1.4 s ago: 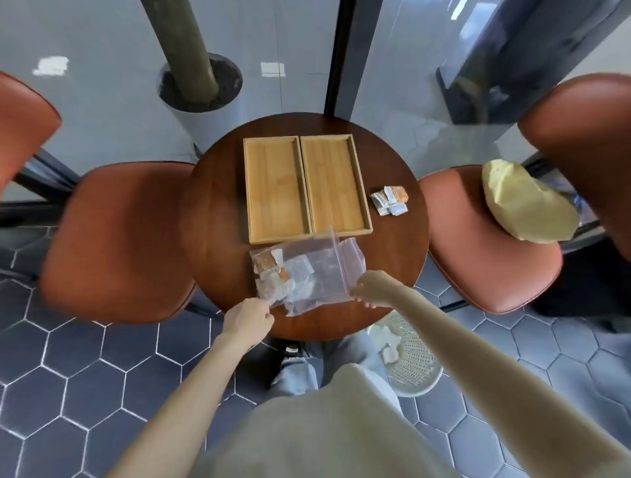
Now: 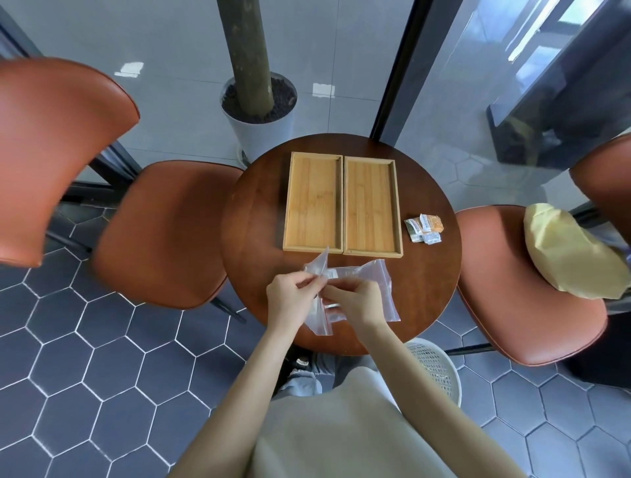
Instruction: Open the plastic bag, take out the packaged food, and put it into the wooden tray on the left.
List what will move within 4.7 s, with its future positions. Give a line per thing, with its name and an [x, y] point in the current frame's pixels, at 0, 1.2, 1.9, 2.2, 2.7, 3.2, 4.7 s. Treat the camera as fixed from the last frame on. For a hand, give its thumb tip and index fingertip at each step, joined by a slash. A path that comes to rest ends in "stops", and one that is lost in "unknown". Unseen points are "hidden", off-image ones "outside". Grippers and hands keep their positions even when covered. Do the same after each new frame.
clear zip bag: [319, 294] [316, 294] [317, 293] [337, 279] [341, 231] [332, 197] [326, 256]
bunch of orange snack packets: hidden [312, 285] [312, 286] [331, 272] [348, 274] [332, 212] [314, 196]
left hand: [324, 275]/[322, 276] [292, 268]/[285, 279] [296, 257]/[299, 261] [325, 239]/[326, 238] [296, 186]/[307, 191] [305, 263]/[290, 238] [290, 259]/[289, 250]
right hand: [321, 286]/[319, 285] [343, 285]/[340, 281] [360, 269]/[342, 276] [335, 281]/[335, 281] [366, 262]/[352, 262] [349, 216]/[347, 215] [378, 235]/[371, 240]

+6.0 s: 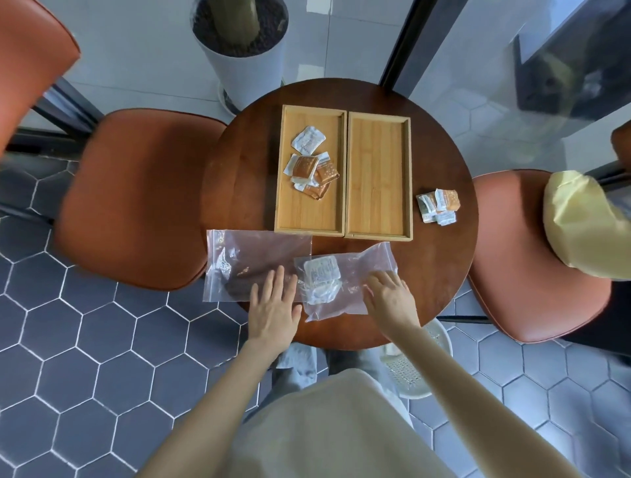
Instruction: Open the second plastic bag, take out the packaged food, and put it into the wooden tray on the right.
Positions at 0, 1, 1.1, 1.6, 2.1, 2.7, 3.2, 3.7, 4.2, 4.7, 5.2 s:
clear zip bag: [347, 281] [352, 281] [355, 282] [352, 305] [357, 309] [356, 316] [372, 319] [410, 311] [407, 230] [394, 178] [403, 179]
bunch of green snack packets: [321, 279] hidden hidden hidden hidden [347, 308] [352, 297] [395, 293] [405, 264] [380, 186] [372, 174]
left hand: [300, 301]/[293, 270] [304, 291]/[300, 274] [319, 283]/[318, 279] [356, 298]/[354, 294] [355, 315]/[360, 322] [354, 303]/[336, 309] [347, 295]/[351, 289] [392, 282]/[404, 279] [340, 248]/[339, 237] [329, 262]/[320, 229] [325, 265]/[320, 230]
right hand: [368, 290]/[365, 285] [362, 284]/[355, 279] [371, 286]/[363, 283] [352, 305]/[352, 311] [380, 308]/[376, 310] [390, 305]/[380, 296] [401, 306]/[398, 289] [390, 302]/[370, 293] [426, 268]/[413, 271] [432, 186]/[423, 184] [433, 162]/[434, 170]

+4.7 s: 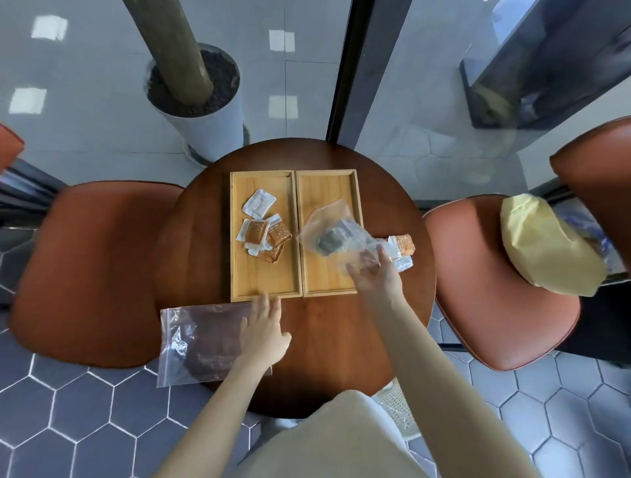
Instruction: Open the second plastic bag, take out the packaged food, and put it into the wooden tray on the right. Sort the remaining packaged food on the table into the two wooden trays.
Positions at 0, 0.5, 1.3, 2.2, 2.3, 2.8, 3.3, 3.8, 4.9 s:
clear zip bag: [340, 239] [342, 247] [303, 362] [234, 372] [226, 366] [215, 348] [205, 346] [207, 344] [206, 337]
bunch of green snack packets: [335, 239] [323, 231] [330, 234] stops
left hand: [287, 327]/[276, 293] [284, 331]/[277, 294] [242, 316]/[267, 317] [196, 365]/[191, 347] [187, 361]/[182, 343] [175, 341]/[149, 328] [207, 367]/[195, 335] [204, 363]/[198, 331] [381, 252]/[373, 244]
right hand: [374, 247]/[367, 244] [364, 234]/[371, 234] [357, 346]/[354, 333] [297, 375]/[301, 379] [286, 379]/[288, 378] [266, 368]/[276, 352] [257, 358]/[247, 323] [253, 355]/[245, 322] [415, 253]/[407, 243]

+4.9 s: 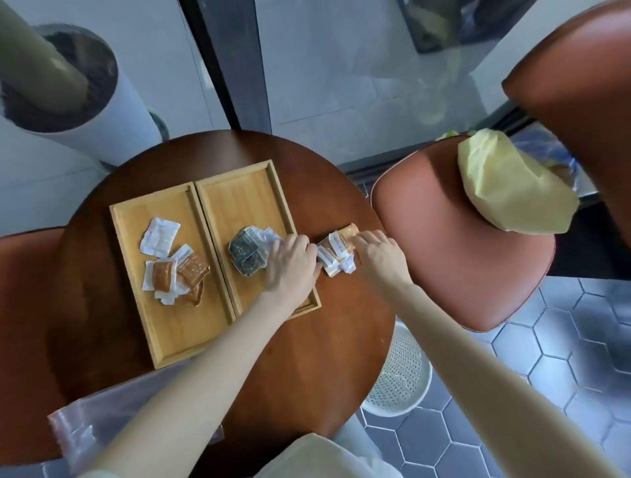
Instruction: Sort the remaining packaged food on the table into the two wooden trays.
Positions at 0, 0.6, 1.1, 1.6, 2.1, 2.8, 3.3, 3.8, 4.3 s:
bunch of orange snack packets: [173, 266] [173, 266] [173, 266] [173, 266] [170, 256] [173, 252] [170, 256] stops
orange snack packet: [344, 238] [358, 248] [270, 281] [195, 327] stops
orange snack packet: [328, 252] [335, 248] [238, 288] [204, 315] [172, 342] stops
green and silver snack packet: [328, 265] [328, 265] [328, 265] [328, 265] [328, 265] [328, 265] [328, 265] [328, 265] [323, 253]
left hand: [320, 260]/[310, 252] [330, 258]/[323, 252] [229, 296]/[226, 291] [174, 332]/[158, 320] [183, 282]/[161, 256] [183, 288]/[166, 272] [176, 291]/[167, 275] [223, 280]/[228, 288] [319, 251]/[312, 242]
right hand: [361, 250]/[351, 237] [358, 249]/[358, 242] [280, 282]/[277, 270] [218, 299]/[207, 283] [194, 310]/[190, 279] [204, 319]/[204, 299] [195, 296]/[195, 285] [293, 274]/[294, 280] [355, 266]/[358, 262]

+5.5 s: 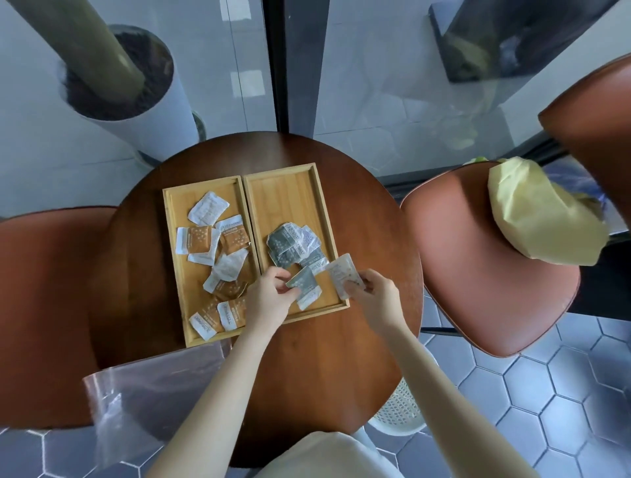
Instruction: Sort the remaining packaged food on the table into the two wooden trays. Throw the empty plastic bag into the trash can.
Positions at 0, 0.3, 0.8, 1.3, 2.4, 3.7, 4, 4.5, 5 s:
clear zip bag: [153, 402] [153, 402] [153, 402] [153, 402] [153, 402] [171, 409] [158, 434] outside outside
clear zip bag: [155, 404] [155, 404] [155, 404] [155, 404] [155, 404] [170, 410] [157, 436] outside outside
bunch of green snack packets: [295, 245] [295, 245] [292, 228] stops
green and silver snack packet: [304, 287] [290, 286] [286, 290] stops
green and silver snack packet: [345, 275] [316, 283] [307, 277] [311, 285] hidden [319, 287] stops
left hand: [301, 287]/[292, 277] [278, 280]/[274, 265] [293, 254]/[282, 228] [288, 270]/[288, 259] [239, 314]/[239, 313] [117, 437]/[120, 440] [95, 462]/[101, 456] outside [154, 469]/[170, 457]
right hand: [350, 283]/[347, 281] [323, 290]/[324, 264] [306, 273]/[306, 236] [320, 280]/[316, 254] [275, 304]/[277, 298] [237, 411]/[221, 375] [217, 395]/[214, 346] [215, 445]/[205, 435] [256, 435]/[245, 431]

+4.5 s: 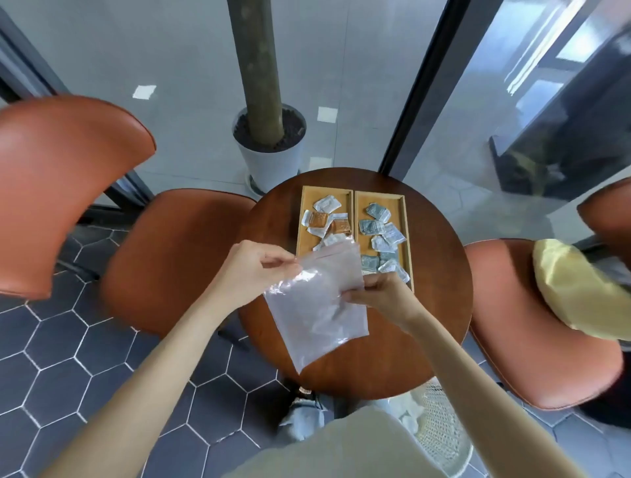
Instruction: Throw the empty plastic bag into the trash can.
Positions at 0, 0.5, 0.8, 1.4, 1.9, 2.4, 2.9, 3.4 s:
clear zip bag: [317, 304] [346, 306] [349, 322] [388, 349] [514, 431] outside [500, 449] [426, 422]
clear zip bag: [317, 304] [346, 306] [349, 322] [388, 349] [514, 431] outside [501, 449] [427, 422]
left hand: [301, 266]/[306, 262] [311, 296]/[323, 291] [319, 298]/[317, 268] [363, 320]/[362, 312] [469, 428]/[474, 415] outside/[537, 468] [463, 401]/[452, 365] [434, 390]/[433, 360]
right hand: [346, 297]/[340, 291] [372, 298]/[367, 293] [385, 306]/[385, 284] [426, 335]/[425, 342] [573, 443]/[523, 433] outside outside [437, 446]/[439, 443]

